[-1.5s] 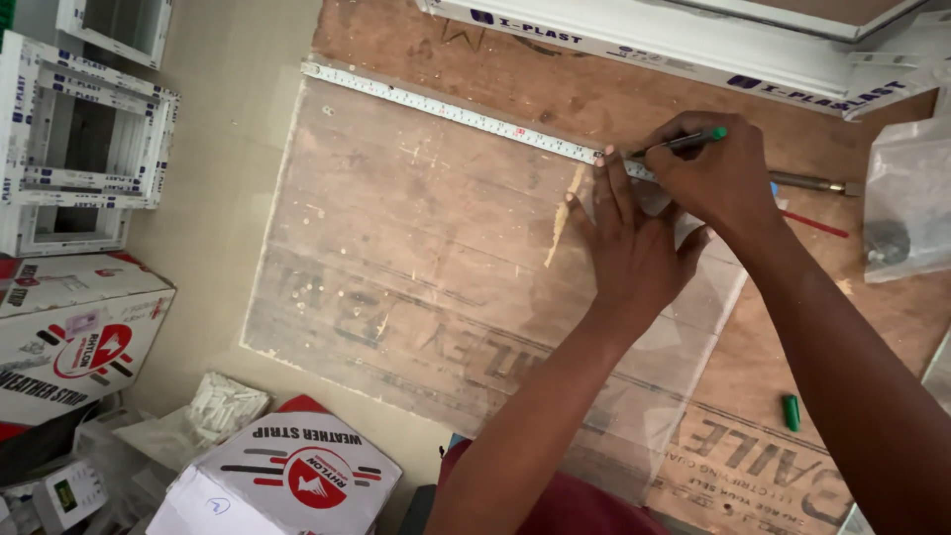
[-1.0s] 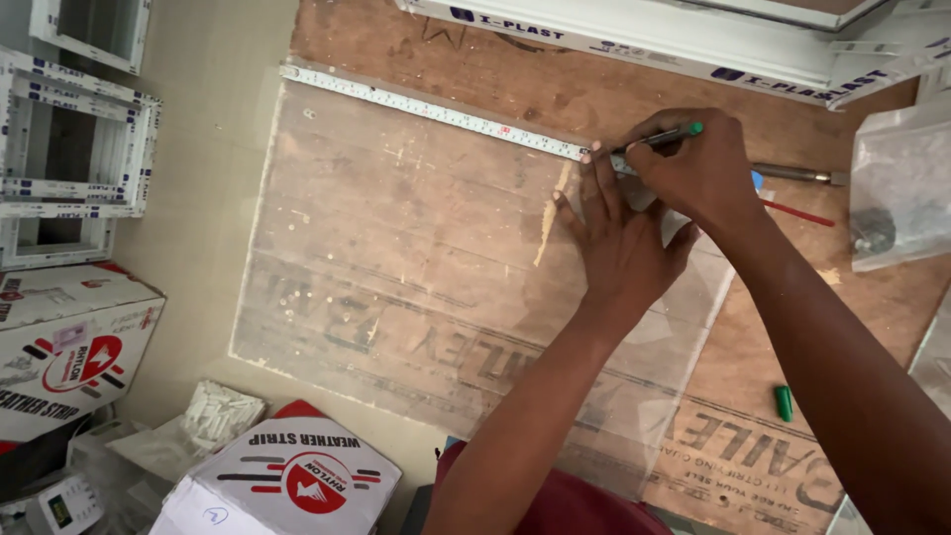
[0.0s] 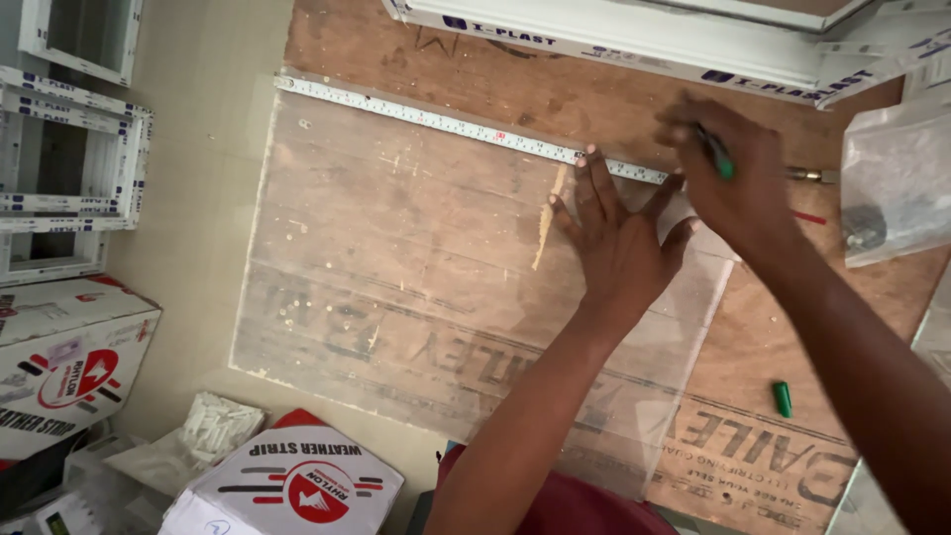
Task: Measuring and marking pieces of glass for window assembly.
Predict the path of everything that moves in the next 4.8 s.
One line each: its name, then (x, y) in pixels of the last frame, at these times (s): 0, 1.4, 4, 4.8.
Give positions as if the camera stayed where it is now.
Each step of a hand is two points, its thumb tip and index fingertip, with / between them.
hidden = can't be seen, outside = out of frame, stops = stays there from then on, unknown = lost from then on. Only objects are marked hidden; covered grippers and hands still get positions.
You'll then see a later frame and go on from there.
blue tape measure: (710, 208) (882, 218) (499, 395) (602, 472)
black marker pen with green end: (710, 146) outside hidden (663, 423)
left hand: (688, 230)/(669, 183) (413, 29)/(377, 9) (299, 369)/(300, 355) (286, 343)/(296, 342)
right hand: (676, 140)/(664, 124) (907, 225)/(897, 189) (720, 292)/(709, 281) (653, 458)/(637, 435)

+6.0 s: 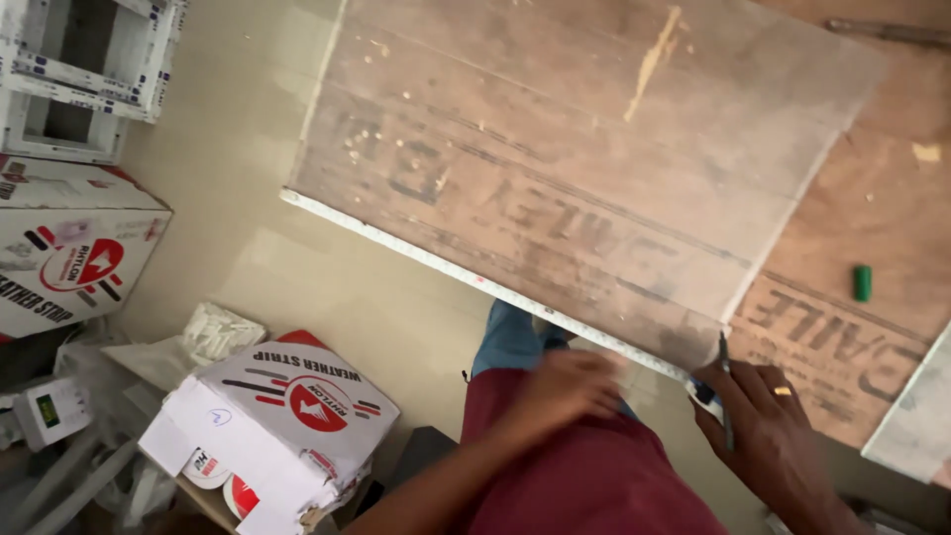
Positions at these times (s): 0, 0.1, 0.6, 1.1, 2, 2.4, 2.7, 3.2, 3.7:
blue tape measure: (704, 392) (708, 394) (718, 392) (746, 379) (745, 372) (747, 371) (747, 370) (702, 416) (749, 439)
black marker pen with green end: (727, 389) (728, 390) (747, 400) (644, 349) (641, 342) (641, 339) (647, 337) hidden hidden
left hand: (602, 363)/(611, 371) (669, 375)/(668, 395) (683, 362)/(695, 382) (691, 373)/(683, 359) (688, 371)/(679, 367) (689, 371)/(682, 369) (689, 369)/(682, 361) (675, 396)/(683, 407) (724, 411)/(728, 393)
right hand: (703, 412)/(705, 372) (708, 412)/(710, 371) (715, 410)/(715, 374) (624, 348)/(620, 324) (617, 338)/(610, 316) (619, 336)/(614, 315) (624, 335)/(617, 316) (693, 415)/(695, 381) (727, 437)/(755, 396)

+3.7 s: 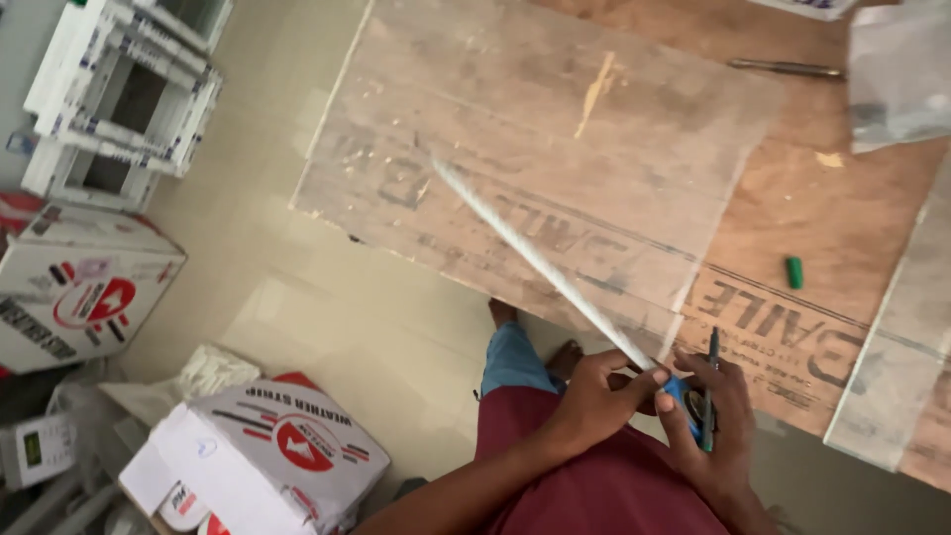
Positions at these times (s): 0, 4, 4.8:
left hand: (660, 376)/(667, 365) outside (440, 36)/(440, 15)
right hand: (661, 397)/(683, 357) (514, 18)/(516, 11) (515, 22)/(515, 15)

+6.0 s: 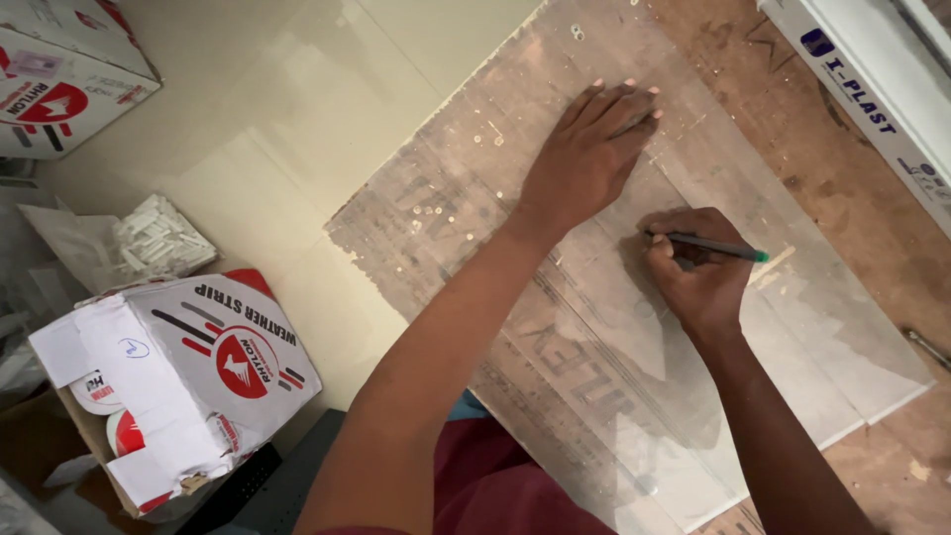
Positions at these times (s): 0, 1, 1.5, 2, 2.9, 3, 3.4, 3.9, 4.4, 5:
black marker pen with green end: (707, 244) (665, 302) (652, 306) (672, 298) (587, 349) (585, 349) (589, 351) (523, 382) (532, 382) (629, 435)
left hand: (637, 146)/(655, 119) (641, 140)/(656, 112) (642, 143)/(658, 117) (641, 142)/(657, 114) (512, 254)/(520, 219) (478, 272)/(486, 241) (402, 320)/(361, 281) (437, 333)/(391, 300) (440, 331)/(393, 296) (443, 332)/(389, 290)
right hand: (656, 238)/(658, 225) (621, 284)/(620, 278) (613, 292)/(613, 282) (627, 285)/(631, 276) (549, 330)/(550, 322) (550, 330)/(551, 322) (552, 331)/(555, 322) (490, 366)/(492, 356) (500, 367)/(501, 357) (592, 405)/(608, 398)

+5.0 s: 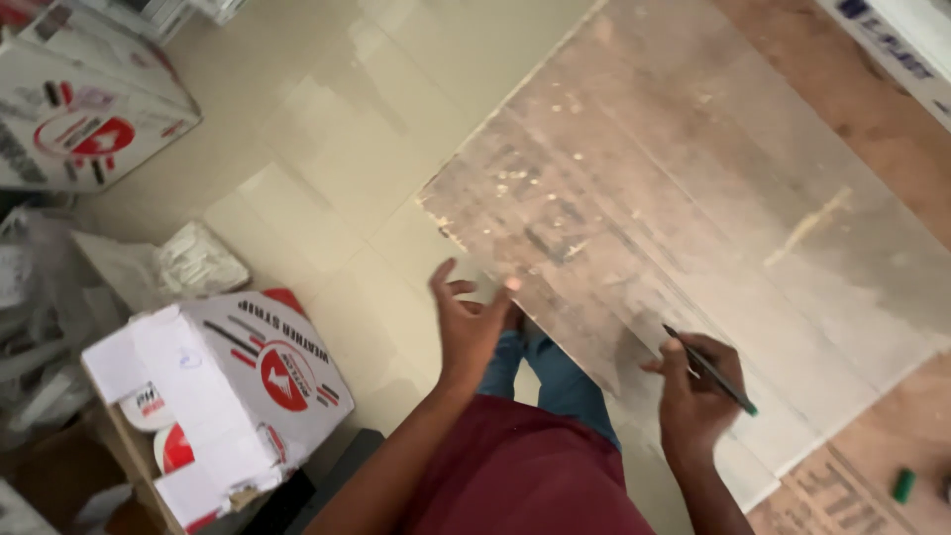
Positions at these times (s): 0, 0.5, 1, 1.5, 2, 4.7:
black marker pen with green end: (710, 370) outside outside outside outside hidden
green marker cap: (903, 484) (903, 484) (949, 528) outside outside hidden
left hand: (517, 293)/(458, 263) (771, 371)/(784, 342) (936, 521)/(942, 523) outside outside (485, 214)/(513, 194)
right hand: (670, 347)/(684, 340) (796, 514)/(796, 497) outside outside outside outside/(799, 518)

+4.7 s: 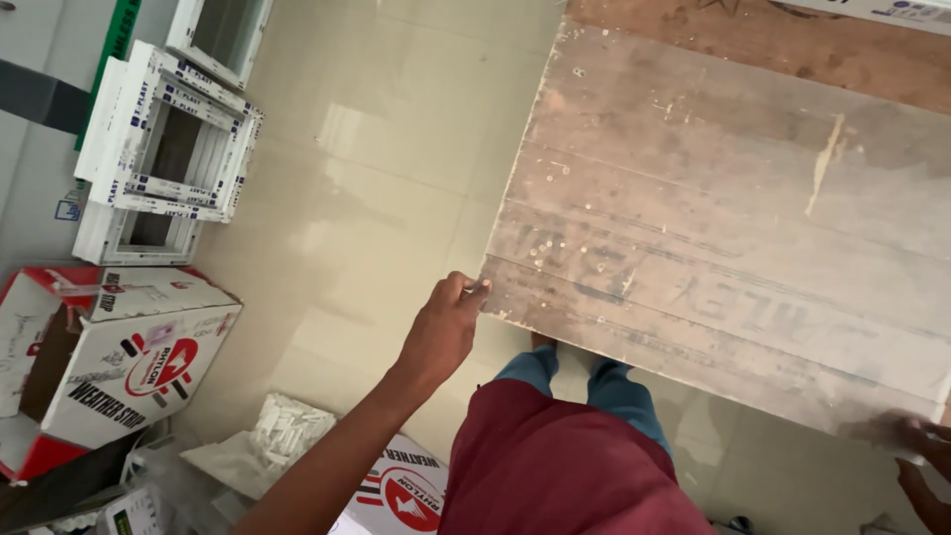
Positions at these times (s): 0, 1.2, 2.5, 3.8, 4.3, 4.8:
left hand: (472, 309)/(487, 281) (484, 241)/(483, 230) (506, 178)/(500, 172) (515, 123)/(507, 124) (522, 67)/(510, 59) (514, 67)/(497, 37)
right hand: (896, 460)/(899, 422) (930, 370)/(944, 358) (950, 331)/outside (935, 270)/outside outside outside

